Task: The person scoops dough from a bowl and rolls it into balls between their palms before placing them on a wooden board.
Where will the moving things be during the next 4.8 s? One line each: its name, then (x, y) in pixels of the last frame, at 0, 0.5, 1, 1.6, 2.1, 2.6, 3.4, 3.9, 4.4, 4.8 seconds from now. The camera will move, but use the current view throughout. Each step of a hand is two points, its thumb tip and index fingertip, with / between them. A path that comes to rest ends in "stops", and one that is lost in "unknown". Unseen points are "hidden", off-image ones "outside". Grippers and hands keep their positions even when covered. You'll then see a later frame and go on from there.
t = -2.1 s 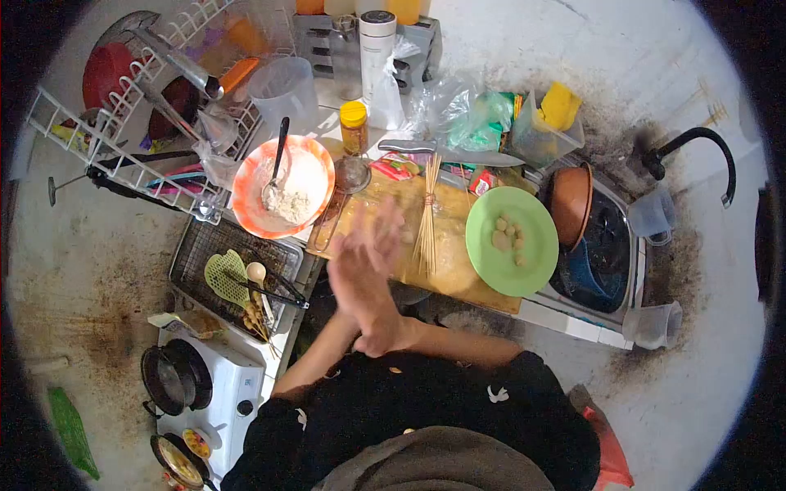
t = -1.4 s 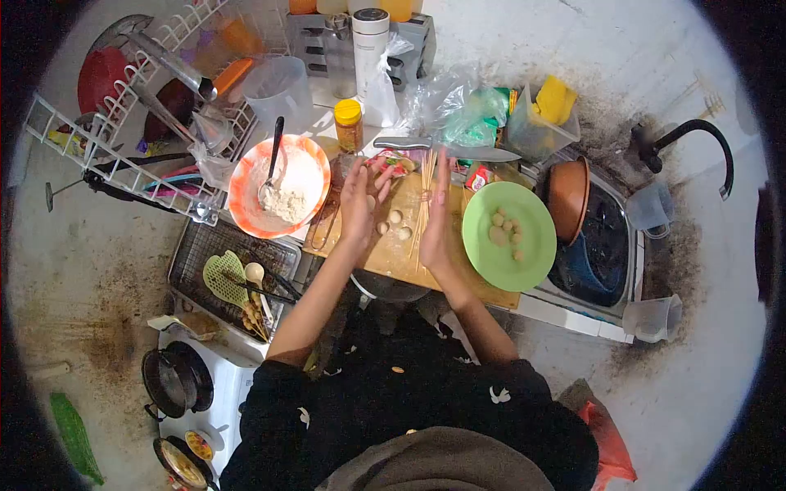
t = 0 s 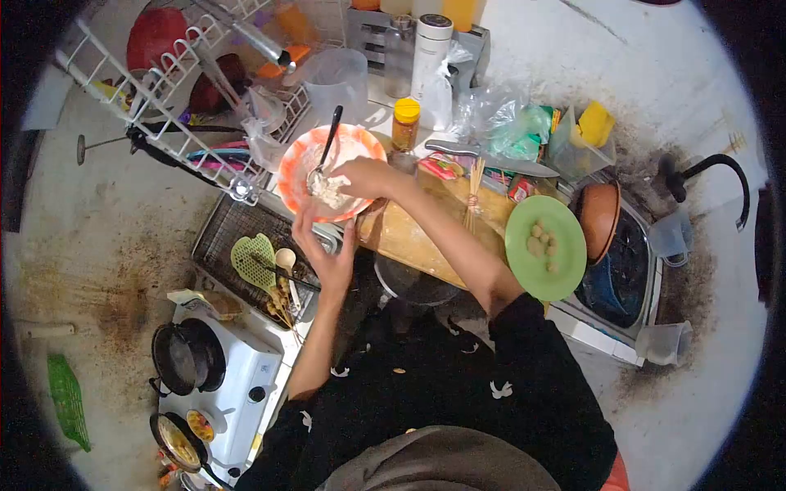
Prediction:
left hand: (350, 222)/(319, 203) (348, 219)/(308, 195) (341, 213)/(298, 190) (313, 166)/(326, 149) (331, 172)/(350, 149) (335, 163)/(374, 146) (352, 202)/(372, 162) (413, 217)/(422, 188) (392, 208)/(405, 182) (396, 204)/(411, 186)
right hand: (341, 187)/(331, 176) (338, 198)/(336, 192) (342, 196)/(340, 183) (330, 183)/(331, 159) (320, 186)/(326, 137) (312, 200)/(337, 137) (348, 238)/(355, 164) (410, 221)/(413, 159) (402, 253)/(406, 184) (411, 245)/(419, 181)

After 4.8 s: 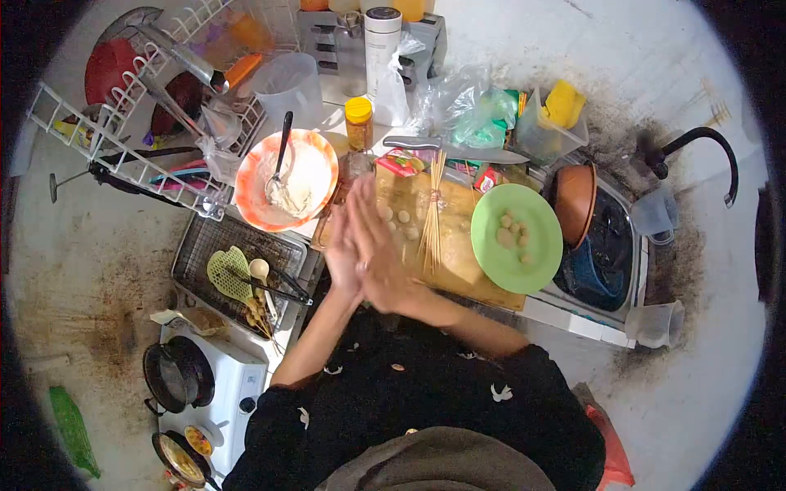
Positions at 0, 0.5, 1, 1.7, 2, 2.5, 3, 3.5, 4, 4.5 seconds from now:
small dough ball: hidden (394, 247) hidden hidden hidden (377, 270) (394, 264) (385, 279) hidden hidden
left hand: (342, 211)/(361, 189) (368, 207)/(394, 190) (343, 198)/(369, 167) (367, 223)/(409, 203) (369, 221)/(400, 199) (303, 226)/(334, 155) (328, 234)/(363, 171) (348, 237)/(375, 200) (322, 232)/(349, 206) (351, 197)/(366, 189)
right hand: (353, 255)/(362, 186) (387, 233)/(390, 166) (398, 265)/(391, 179) (349, 303)/(358, 193) (375, 242)/(387, 166) unknown

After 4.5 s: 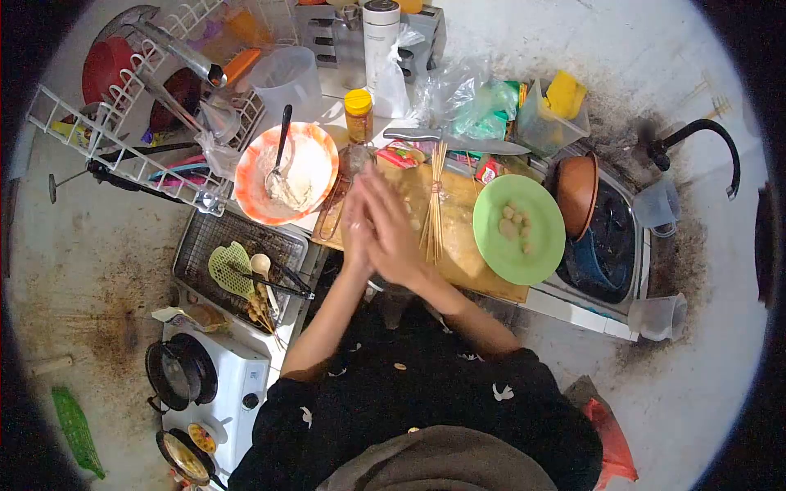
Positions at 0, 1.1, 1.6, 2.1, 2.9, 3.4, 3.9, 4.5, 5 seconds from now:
small dough ball: hidden (373, 219) (377, 219) (377, 232) hidden hidden (399, 251) (400, 254) (401, 257)
left hand: (352, 189)/(367, 180) (376, 228)/(370, 212) (379, 231)/(366, 201) (362, 181)/(383, 169) (386, 234)/(390, 219) (374, 219)/(366, 194) (333, 216)/(361, 156) (319, 191)/(361, 164) (359, 225)/(374, 167)
right hand: (364, 220)/(369, 173) (393, 225)/(387, 208) (399, 221)/(405, 205) (386, 237)/(380, 225) (366, 268)/(373, 198) (370, 290)/(373, 190) (456, 238)/(432, 137) (372, 282)/(371, 191) (450, 217)/(417, 158)

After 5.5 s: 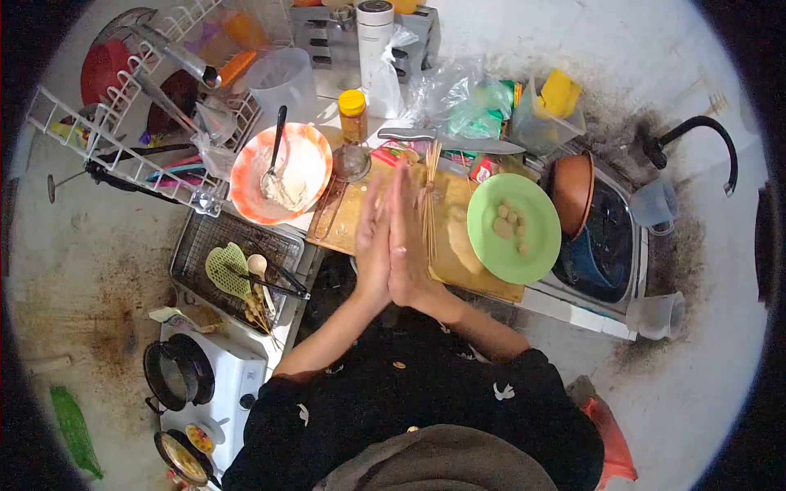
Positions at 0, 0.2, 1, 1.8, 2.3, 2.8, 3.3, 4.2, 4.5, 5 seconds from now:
small dough ball: hidden hidden hidden hidden hidden hidden (306, 239) (344, 233) (355, 223) hidden
left hand: (397, 210)/(382, 174) (394, 166)/(384, 145) (385, 229)/(382, 207) (322, 233)/(332, 229) (270, 222)/(294, 211) (270, 221)/(297, 205) (300, 236)/(311, 220) (334, 217)/(348, 212) (337, 216)/(362, 202) (330, 235)/(355, 214)
right hand: (401, 233)/(414, 165) (423, 208)/(437, 161) (426, 221)/(424, 208) (338, 184)/(334, 174) (286, 186)/(291, 185) (295, 195)/(297, 192) (309, 236)/(310, 231) (352, 238)/(348, 226) (347, 228)/(345, 190) (321, 266)/(325, 209)

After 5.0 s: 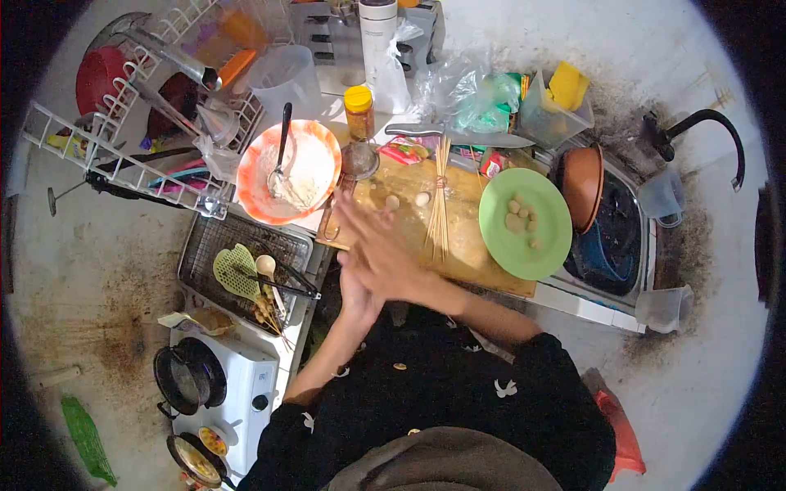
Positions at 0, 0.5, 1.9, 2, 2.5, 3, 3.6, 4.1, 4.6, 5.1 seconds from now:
small dough ball: hidden hidden hidden hidden hidden hidden (400, 279) (406, 271) (411, 264) (416, 258)
left hand: (342, 237)/(366, 214) (350, 237)/(373, 216) (321, 242)/(334, 189) (317, 229)/(333, 201) (360, 227)/(388, 203) (374, 199)/(415, 184) unknown
right hand: (334, 269)/(336, 211) (335, 289)/(333, 211) (327, 275)/(334, 187) (332, 305)/(330, 213) (357, 274)/(367, 174) (409, 309)/(407, 198) (453, 282)/(428, 180) unknown

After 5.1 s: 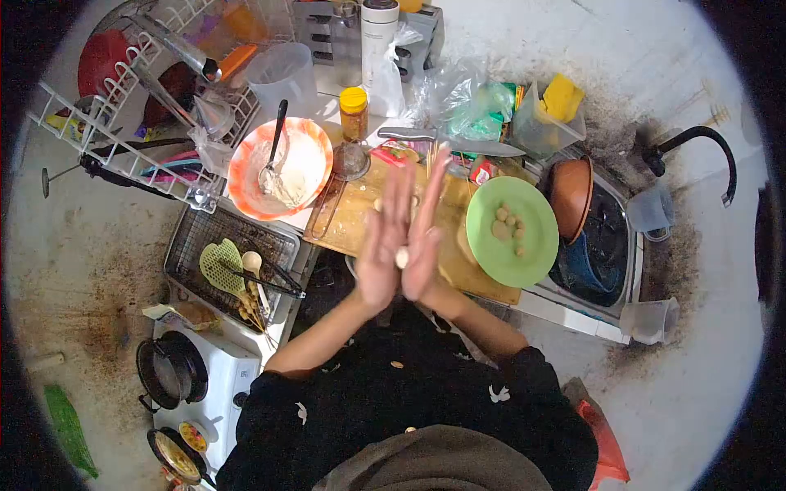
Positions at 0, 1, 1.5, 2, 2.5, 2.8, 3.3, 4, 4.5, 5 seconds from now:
black-handled spoon: (274, 146) (274, 146) (274, 146) (274, 146) (274, 146) (274, 146) (274, 146) (274, 146) (262, 150) (251, 127)
small dough ball: (402, 258) (392, 267) (396, 247) (400, 231) (402, 219) (402, 217) hidden hidden hidden hidden
lump of dough: hidden hidden hidden hidden hidden hidden hidden (275, 189) (280, 175) (268, 145)
left hand: (379, 207)/(404, 173) (360, 198)/(395, 166) (408, 220)/(412, 200) (411, 228)/(415, 194) (398, 226)/(406, 200) (342, 218)/(338, 193) (294, 221)/(234, 187) (292, 217)/(240, 190) (278, 194)/(260, 165) (235, 152)/(252, 136)
right hand: (458, 222)/(443, 162) (393, 272)/(419, 197) (403, 226)/(434, 178) (441, 202)/(445, 187) (433, 208)/(435, 199) (419, 205)/(422, 200) (275, 190)/(283, 183) (278, 191)/(279, 183) (286, 185)/(284, 170) (266, 161)/(271, 146)

